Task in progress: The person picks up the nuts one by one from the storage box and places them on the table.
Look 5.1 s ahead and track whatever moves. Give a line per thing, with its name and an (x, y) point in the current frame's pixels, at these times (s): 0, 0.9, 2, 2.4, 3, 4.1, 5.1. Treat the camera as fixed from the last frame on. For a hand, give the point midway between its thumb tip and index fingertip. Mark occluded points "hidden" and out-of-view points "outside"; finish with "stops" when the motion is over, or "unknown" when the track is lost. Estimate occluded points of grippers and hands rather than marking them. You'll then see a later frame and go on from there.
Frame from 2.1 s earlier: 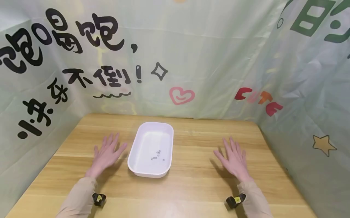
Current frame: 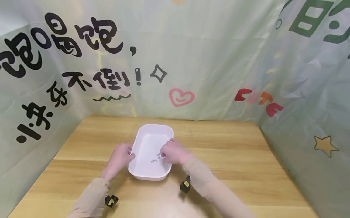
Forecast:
small metal nut: hidden hidden hidden (158, 149) (172, 145) (186, 155) (187, 156)
right hand: (167, 160) (166, 160) (158, 158) (160, 151) (175, 145) (189, 157) (190, 158)

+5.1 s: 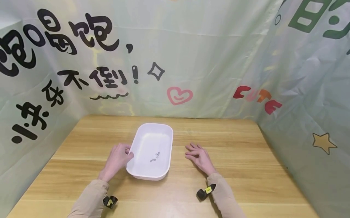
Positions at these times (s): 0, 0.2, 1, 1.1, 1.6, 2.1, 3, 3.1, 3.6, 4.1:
right hand: (188, 156) (188, 156) (172, 146) (168, 148) (156, 156) (160, 159) (161, 160) stops

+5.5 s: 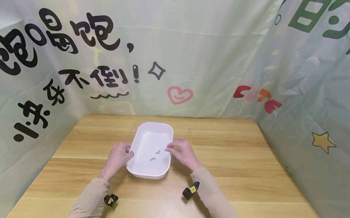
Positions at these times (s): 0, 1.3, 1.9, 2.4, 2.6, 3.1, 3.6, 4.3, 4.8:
small metal nut: (165, 150) (192, 157) stops
right hand: (169, 150) (196, 159) (194, 156) (194, 155) (194, 153) (190, 150) (174, 146) (156, 157) (155, 158)

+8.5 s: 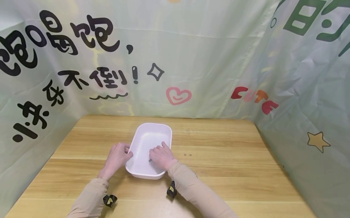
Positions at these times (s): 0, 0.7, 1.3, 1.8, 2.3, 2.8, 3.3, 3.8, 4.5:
small metal nut: hidden hidden hidden hidden hidden hidden hidden (150, 151) (177, 149)
right hand: (156, 157) (154, 156) (153, 158) (153, 158) (152, 157) (150, 159) (150, 158) (152, 151) (180, 150)

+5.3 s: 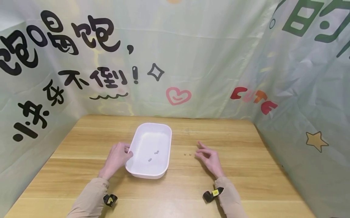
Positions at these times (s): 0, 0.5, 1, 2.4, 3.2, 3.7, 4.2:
right hand: (198, 154) (197, 157) (197, 156) (182, 146) (151, 161) stops

